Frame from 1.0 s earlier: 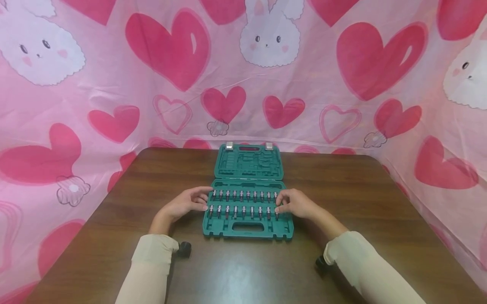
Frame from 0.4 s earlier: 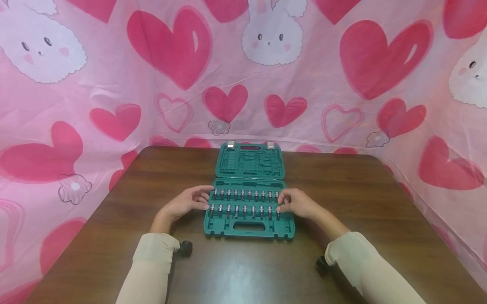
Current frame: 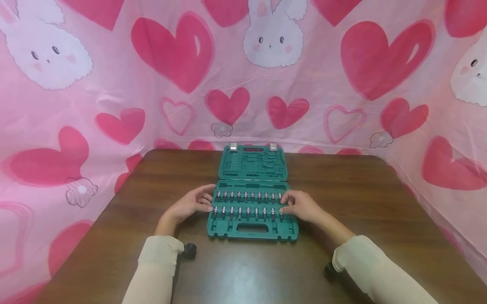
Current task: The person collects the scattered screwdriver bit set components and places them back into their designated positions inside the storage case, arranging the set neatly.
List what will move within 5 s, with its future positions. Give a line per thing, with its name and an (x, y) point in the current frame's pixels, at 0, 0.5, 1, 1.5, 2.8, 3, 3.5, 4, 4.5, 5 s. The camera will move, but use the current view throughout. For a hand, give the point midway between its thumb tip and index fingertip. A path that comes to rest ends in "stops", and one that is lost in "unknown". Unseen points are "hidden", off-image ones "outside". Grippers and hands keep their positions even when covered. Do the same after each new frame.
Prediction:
left hand: (213, 198) (213, 189) (217, 181) (219, 174) (223, 165) (223, 163) (221, 154) (221, 151) (221, 147) (220, 143)
right hand: (282, 209) (286, 195) (286, 181) (285, 174) (285, 169) (285, 167) (288, 163) (290, 159) (290, 154) (291, 150)

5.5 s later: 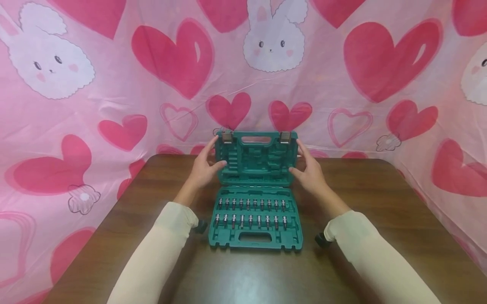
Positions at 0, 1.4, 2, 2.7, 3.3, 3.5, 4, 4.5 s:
green plastic bit set case: (256, 191) (256, 194) (256, 197) (256, 201) (255, 201) (256, 202) (256, 204) (255, 206)
left hand: (220, 148) (217, 145) (217, 150) (217, 158) (218, 161) (218, 162) (216, 165) (216, 171)
right hand: (294, 154) (294, 150) (294, 150) (293, 158) (294, 159) (294, 161) (294, 166) (292, 172)

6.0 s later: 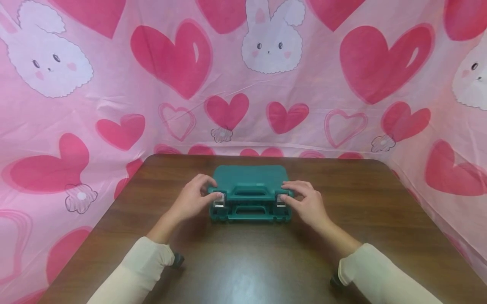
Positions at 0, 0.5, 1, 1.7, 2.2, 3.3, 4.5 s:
left hand: (218, 191) (219, 200) (224, 203) (225, 204) (224, 207) stops
right hand: (282, 193) (280, 202) (280, 208) (280, 211) (279, 210) (275, 209) (274, 209)

